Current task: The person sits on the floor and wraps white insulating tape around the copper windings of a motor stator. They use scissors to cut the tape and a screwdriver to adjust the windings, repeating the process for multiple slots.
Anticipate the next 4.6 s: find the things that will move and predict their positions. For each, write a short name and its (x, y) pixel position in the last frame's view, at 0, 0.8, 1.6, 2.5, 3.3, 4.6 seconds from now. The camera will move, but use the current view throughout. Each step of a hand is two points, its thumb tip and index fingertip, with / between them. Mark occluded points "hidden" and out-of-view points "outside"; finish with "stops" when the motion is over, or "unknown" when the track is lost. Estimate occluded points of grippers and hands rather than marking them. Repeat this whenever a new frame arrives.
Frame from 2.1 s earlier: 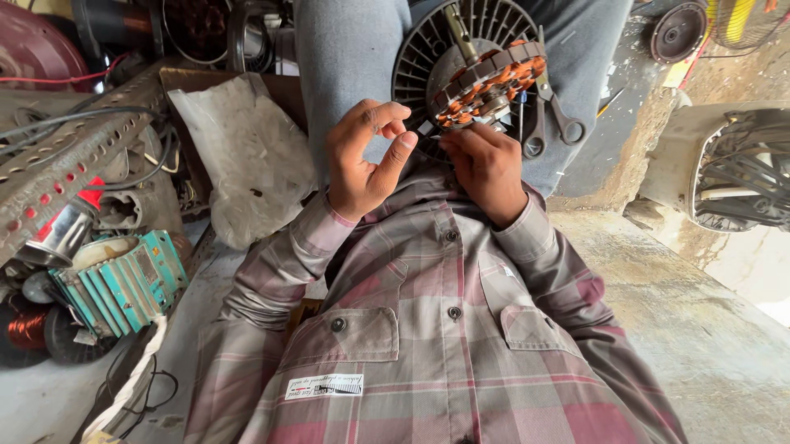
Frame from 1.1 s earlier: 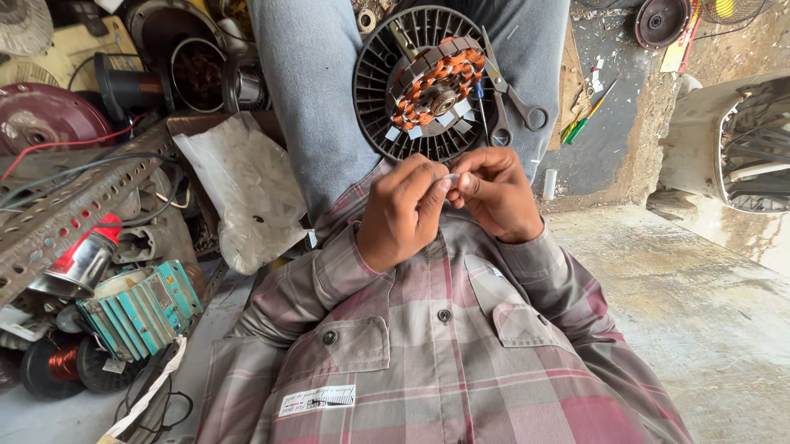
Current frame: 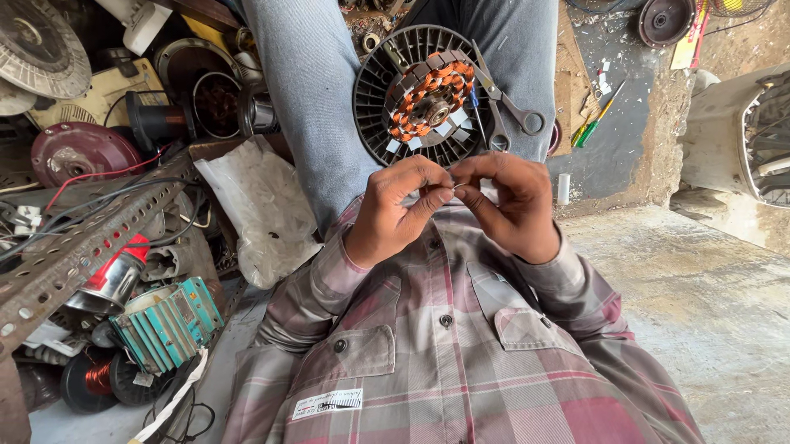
motor stator with copper windings and shaft: (431, 96) (431, 96) (435, 88) (448, 112) (447, 108) (423, 76)
small white insulation paper piece: (453, 189) (458, 190) (482, 99) (451, 96) (448, 95) (454, 97)
left hand: (453, 191)/(445, 185) (452, 180)/(449, 184) (444, 98)/(420, 58) (451, 127)/(451, 108) (454, 121)/(446, 100) (440, 84)/(397, 16)
right hand: (458, 191)/(459, 177) (466, 188)/(465, 181) (483, 94)/(488, 87) (462, 90)/(459, 84) (462, 89)/(451, 78) (467, 94)/(457, 80)

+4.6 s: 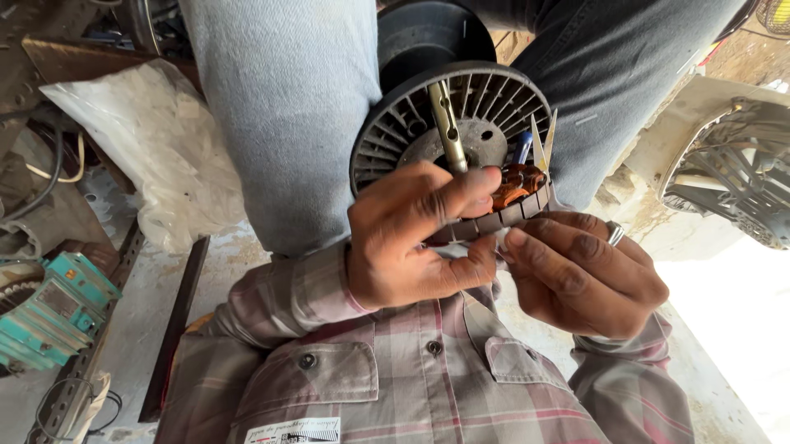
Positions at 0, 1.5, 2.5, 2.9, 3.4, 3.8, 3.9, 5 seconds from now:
motor stator with copper windings and shaft: (475, 207) (478, 205) (429, 221) (421, 253) (472, 244) (473, 232) (475, 232) (470, 210)
small white insulation paper piece: (501, 239) (519, 272) hidden hidden (497, 231) (496, 227) (492, 231) (478, 239)
left hand: (493, 236)/(486, 170) (519, 238)/(497, 243) (461, 281)/(438, 258) (430, 243)/(418, 247) (468, 259)/(467, 229) (471, 242)/(470, 212) (475, 245)/(474, 212) (466, 224)/(468, 202)
right hand: (516, 233)/(516, 231) (532, 271)/(559, 248) (495, 238)/(496, 234) (491, 286)/(497, 301) (517, 226)/(518, 239) (514, 223)/(515, 233) (509, 225)/(510, 235) (495, 229)/(499, 239)

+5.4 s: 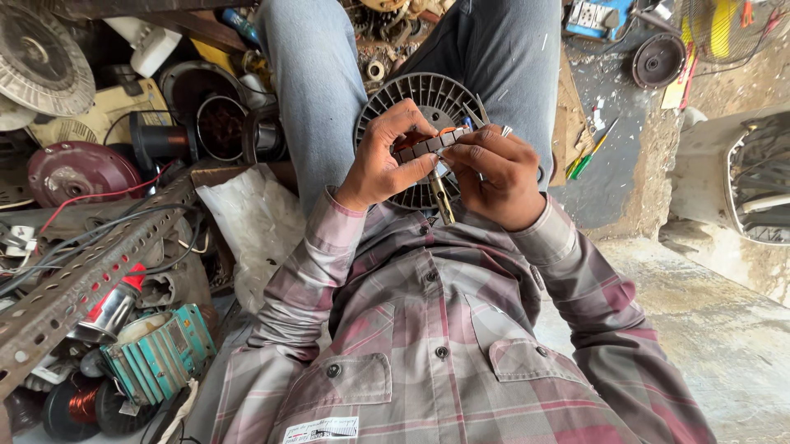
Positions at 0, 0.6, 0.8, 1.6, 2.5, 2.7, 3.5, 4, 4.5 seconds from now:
motor stator with copper windings and shaft: (431, 143) (435, 141) (432, 148) (438, 185) (432, 165) (436, 161) (428, 128) (429, 140) (437, 149)
left hand: (435, 158)/(430, 143) (434, 149)/(428, 139) (434, 155)/(426, 141) (448, 171)/(430, 153) (448, 168)/(438, 151) (445, 166)/(430, 143) (425, 132)/(411, 113) (407, 158)/(390, 132) (439, 240)/(435, 238)
right hand: (459, 155)/(449, 150) (462, 165)/(445, 154) (452, 156)/(446, 149) (462, 185)/(481, 174) (447, 162)/(447, 148) (457, 155)/(463, 138) (420, 198)/(414, 183) (430, 199)/(425, 192) (449, 233)/(449, 229)

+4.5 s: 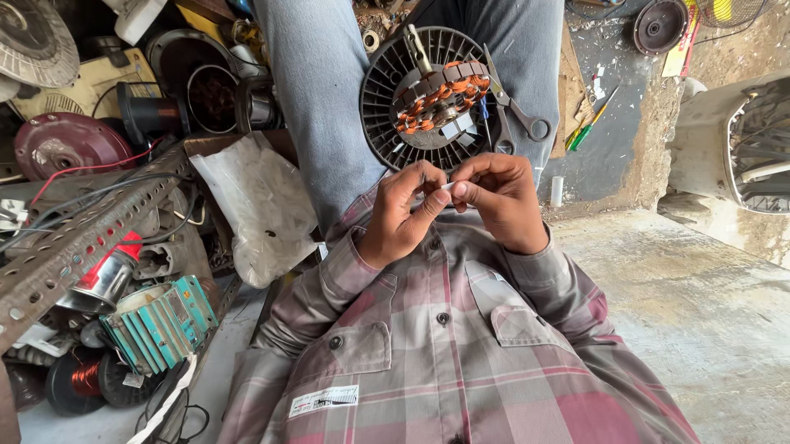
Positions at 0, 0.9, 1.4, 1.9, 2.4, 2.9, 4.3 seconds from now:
small white insulation paper piece: (447, 187) (462, 198) (452, 194) (455, 193) (464, 192) (486, 140) (458, 98)
left hand: (447, 189)/(441, 189) (459, 200)/(456, 202) (455, 203)/(448, 189) (452, 190)/(447, 193) (464, 194)/(456, 192) (453, 132)/(438, 111) (458, 127)/(458, 104)
right hand: (456, 186)/(455, 183) (469, 206)/(468, 195) (461, 195)/(452, 180) (465, 197)/(462, 189) (467, 193)/(471, 189) (487, 136)/(490, 134) (465, 101)/(464, 90)

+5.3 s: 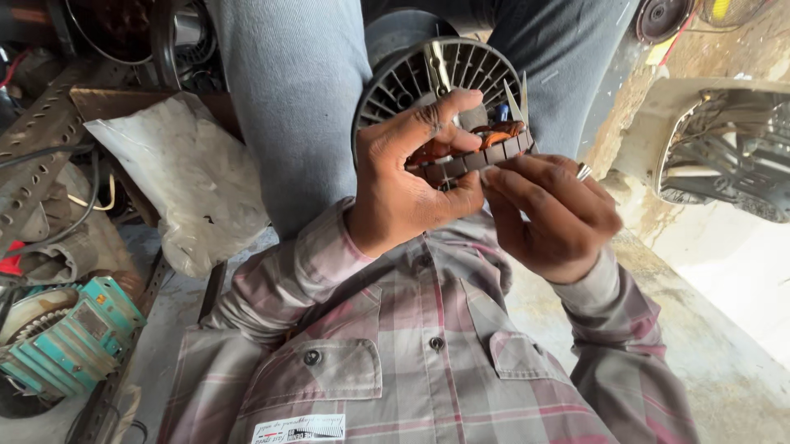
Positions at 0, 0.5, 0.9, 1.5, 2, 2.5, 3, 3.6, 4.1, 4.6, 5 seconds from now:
small white insulation paper piece: (485, 178) (493, 178) (495, 186) (503, 179) (556, 181) (532, 186) (513, 191) (497, 191) (492, 183) (488, 181) (491, 174)
left hand: (471, 172)/(473, 96) (482, 162)/(495, 103) (485, 179)/(503, 114) (473, 177)/(480, 146) (478, 184)/(477, 153) (483, 183)/(481, 156) (475, 189)/(480, 154) (476, 189)/(481, 157) (476, 180)/(478, 154) (475, 183)/(474, 154) (476, 177)/(471, 152)
right hand: (497, 172)/(494, 168) (499, 177)/(500, 171) (510, 180)/(505, 178) (520, 179)/(520, 181) (549, 173)/(572, 158) (533, 179)/(550, 176) (526, 191)/(529, 196) (510, 180)/(513, 184) (503, 176)/(504, 179) (506, 173)/(500, 174) (497, 175)/(495, 170)

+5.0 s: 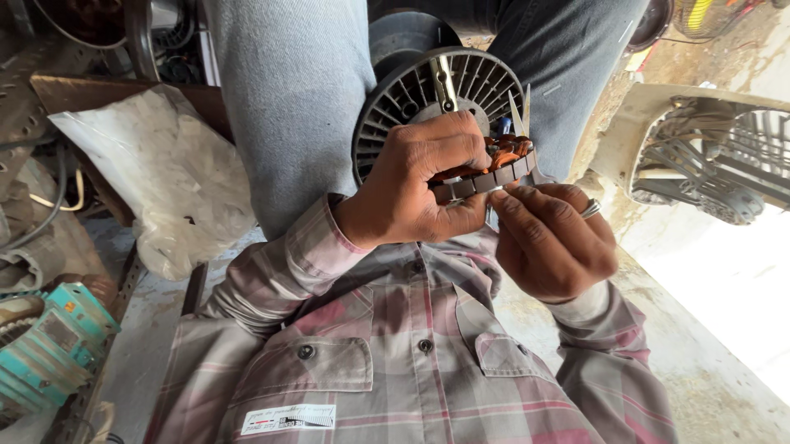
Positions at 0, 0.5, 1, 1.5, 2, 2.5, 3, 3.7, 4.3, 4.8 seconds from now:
motor stator with copper windings and shaft: (475, 169) (475, 167) (479, 166) (473, 165) (473, 181) (489, 199) (474, 189) (477, 195) (470, 188) (473, 183)
small white insulation paper piece: (496, 190) (495, 187) (496, 185) (502, 194) (508, 202) (566, 189) (500, 212) (484, 216) (483, 209) (484, 202)
left hand: (482, 193)/(479, 169) (472, 192)/(460, 176) (480, 186)/(464, 170) (474, 184)/(465, 166) (485, 205)/(480, 188) (504, 216)/(496, 190) (479, 202)/(490, 177) (477, 205)/(494, 179) (465, 206)/(477, 184) (475, 202)/(479, 177)
right hand: (502, 191)/(502, 186) (503, 189)/(501, 187) (505, 184)/(505, 183) (501, 183)/(495, 176) (525, 200)/(527, 196) (568, 187)/(573, 189) (513, 202)/(517, 213) (499, 213)/(502, 219) (495, 214)/(497, 215) (500, 204)/(497, 203)

